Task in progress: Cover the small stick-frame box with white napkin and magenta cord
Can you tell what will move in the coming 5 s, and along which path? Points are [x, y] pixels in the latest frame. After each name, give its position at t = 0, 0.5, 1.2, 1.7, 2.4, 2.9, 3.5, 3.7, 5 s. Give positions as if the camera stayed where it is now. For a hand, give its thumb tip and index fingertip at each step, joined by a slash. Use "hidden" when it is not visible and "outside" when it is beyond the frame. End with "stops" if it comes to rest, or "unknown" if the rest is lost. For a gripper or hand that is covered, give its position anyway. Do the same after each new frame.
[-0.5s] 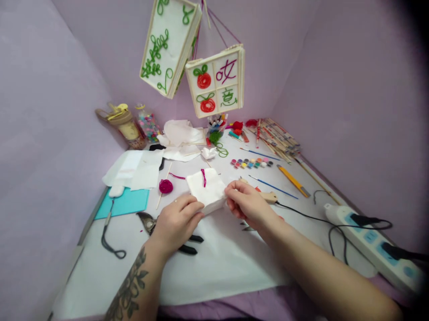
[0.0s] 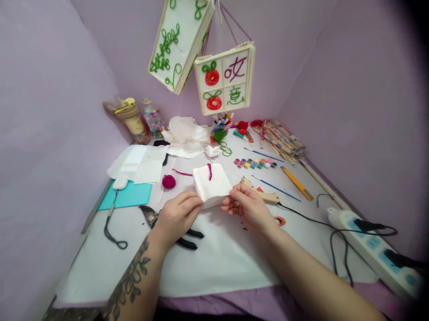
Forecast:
beige hot glue gun: [258, 192] [258, 192] [258, 192] [258, 192] [258, 192] [258, 192] [258, 192] [258, 192] [258, 183]
left hand: [199, 204]/[204, 203] [200, 204]/[203, 204] [198, 191]/[194, 197] [198, 194]/[192, 197] [199, 189]/[193, 203] [201, 196]/[194, 204] [194, 196]/[193, 178] [190, 197]/[195, 181] [198, 227]/[202, 210]
right hand: [227, 191]/[234, 196] [229, 188]/[233, 193] [223, 190]/[227, 197] [222, 190]/[226, 198] [223, 190]/[227, 198] [224, 190]/[227, 196] [223, 189]/[226, 195] [223, 189]/[226, 194] [263, 194]/[256, 182]

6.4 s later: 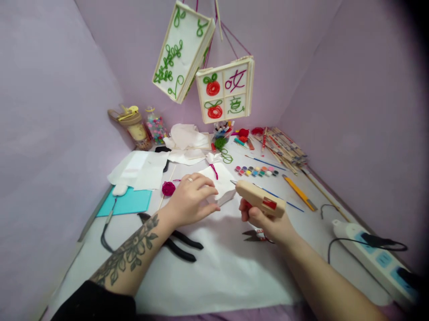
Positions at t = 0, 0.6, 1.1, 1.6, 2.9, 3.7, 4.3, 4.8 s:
small white napkin-covered box: [219, 185] [215, 182] [212, 184] [205, 182] stops
beige hot glue gun: [260, 199] [248, 200] [249, 193] [247, 194] [231, 198] [231, 199] [234, 200] [238, 205]
magenta cord: [213, 169] [211, 168] [200, 173] hidden hidden hidden hidden hidden
left hand: [219, 202]/[218, 195] [211, 189]/[211, 193] [206, 192]/[204, 186] [207, 187]/[206, 188] [205, 190]/[205, 191] [203, 189]/[204, 192] [204, 188]/[205, 192] [201, 187]/[208, 188]
right hand: [248, 208]/[242, 206] [237, 210]/[235, 205] [241, 201]/[233, 196] [235, 201]/[235, 202] [222, 207]/[230, 205] [222, 207]/[226, 204] [225, 206]/[231, 209] [231, 209]/[239, 213]

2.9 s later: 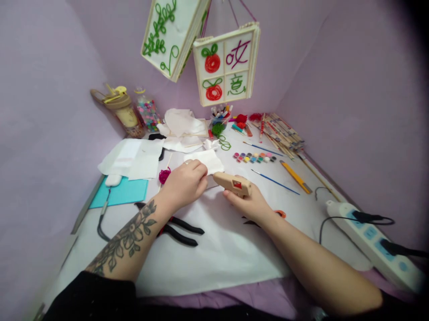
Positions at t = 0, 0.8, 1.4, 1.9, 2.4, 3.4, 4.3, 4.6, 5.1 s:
beige hot glue gun: [233, 184] [232, 185] [235, 185] [240, 190] [248, 178] [231, 189] hidden hidden [235, 190]
left hand: [205, 177]/[205, 178] [203, 175]/[205, 179] [204, 175]/[205, 179] [202, 174]/[208, 175] [198, 178]/[212, 177] [202, 175]/[204, 176] [194, 176]/[196, 176] [194, 176]/[196, 177] [200, 181]/[197, 174]
right hand: [224, 193]/[231, 191] [223, 193]/[226, 191] [226, 192]/[232, 195] [232, 195]/[240, 198] [235, 184]/[238, 183] [230, 182]/[227, 182] [207, 172]/[206, 177] [198, 173]/[201, 178] [223, 167]/[218, 166]

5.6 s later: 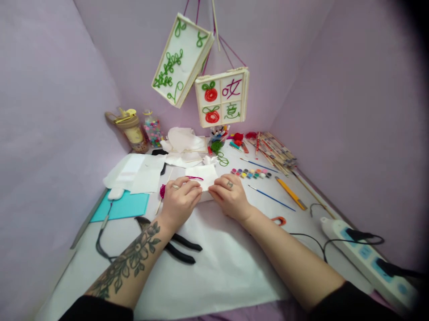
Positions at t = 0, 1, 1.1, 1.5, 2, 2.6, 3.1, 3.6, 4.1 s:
beige hot glue gun: [233, 204] [233, 204] [233, 204] [233, 204] [233, 204] [233, 204] [233, 204] [231, 204] [237, 190]
translucent glue stick: hidden hidden hidden hidden hidden hidden [249, 168] [189, 212] [215, 233]
magenta cord: [195, 177] [183, 175] [183, 175] [182, 177] [183, 177] [182, 178] [188, 176] stops
left hand: [202, 190]/[202, 190] [178, 185]/[171, 197] [176, 184]/[172, 196] [173, 183]/[169, 194] [174, 183]/[169, 195] [176, 186]/[171, 197] [198, 195]/[199, 197] [187, 183]/[193, 188] [229, 228]/[229, 224]
right hand: [210, 187]/[210, 190] [250, 141]/[253, 141] [239, 141]/[242, 141] [230, 147]/[233, 146] [238, 155]/[241, 156] [239, 145]/[241, 144] [242, 171]/[246, 170] [238, 217]/[237, 199] [241, 203]/[239, 190]

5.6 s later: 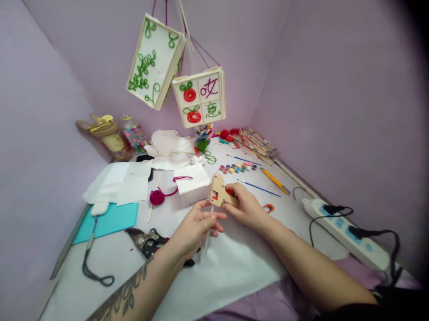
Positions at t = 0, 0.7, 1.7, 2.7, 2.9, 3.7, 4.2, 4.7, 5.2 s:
beige hot glue gun: [221, 192] [236, 182] [235, 181] [230, 184] [231, 184] stops
translucent glue stick: [208, 232] [283, 193] [275, 177] [268, 176] [269, 176] [269, 174] [267, 174] stops
left hand: [222, 214]/[213, 204] [191, 193]/[195, 189] [209, 176]/[215, 181] [209, 177]/[214, 179] [210, 179]/[213, 181] [208, 177]/[208, 181] [208, 178]/[208, 181] [208, 178]/[207, 181] [207, 176]/[210, 176]
right hand: [224, 205]/[223, 192] [240, 196]/[229, 190] [234, 193]/[228, 194] [230, 196]/[227, 196] [231, 195]/[227, 196] [231, 193]/[228, 194] [230, 195]/[227, 196] [229, 190]/[228, 195] [229, 189]/[230, 196]

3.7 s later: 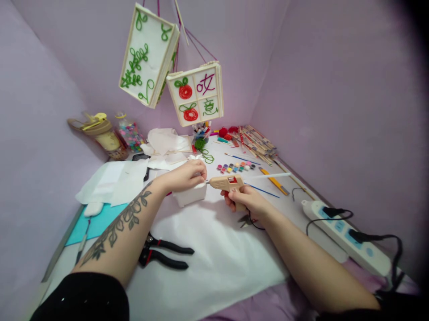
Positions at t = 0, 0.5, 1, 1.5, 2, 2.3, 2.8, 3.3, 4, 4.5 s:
small white napkin-covered box: [190, 191] [191, 191] [190, 191] [192, 191] [195, 188] [194, 186] [194, 185] [194, 184] [194, 181] [192, 185]
beige hot glue gun: [227, 184] [226, 184] [227, 183] [227, 182] [229, 183] [229, 183] [231, 182] [243, 174] stops
translucent glue stick: [267, 176] [265, 175] [263, 174] [263, 173] [267, 175] [268, 175] [273, 175] [287, 174] [291, 176] [290, 176]
left hand: [204, 178]/[203, 182] [204, 179]/[203, 182] [204, 180]/[203, 183] [203, 177]/[206, 177] [203, 189]/[204, 184] [201, 186]/[206, 183] [200, 186]/[208, 185] [199, 190]/[207, 192] [206, 184]/[202, 190] [181, 220]/[180, 222]
right hand: [227, 195]/[224, 196] [225, 197]/[223, 197] [224, 192]/[224, 196] [225, 191]/[226, 198] [226, 194]/[228, 198] [226, 196]/[228, 200] [227, 195]/[229, 197] [239, 185]/[236, 189] [243, 186]/[237, 188] [243, 187]/[237, 189]

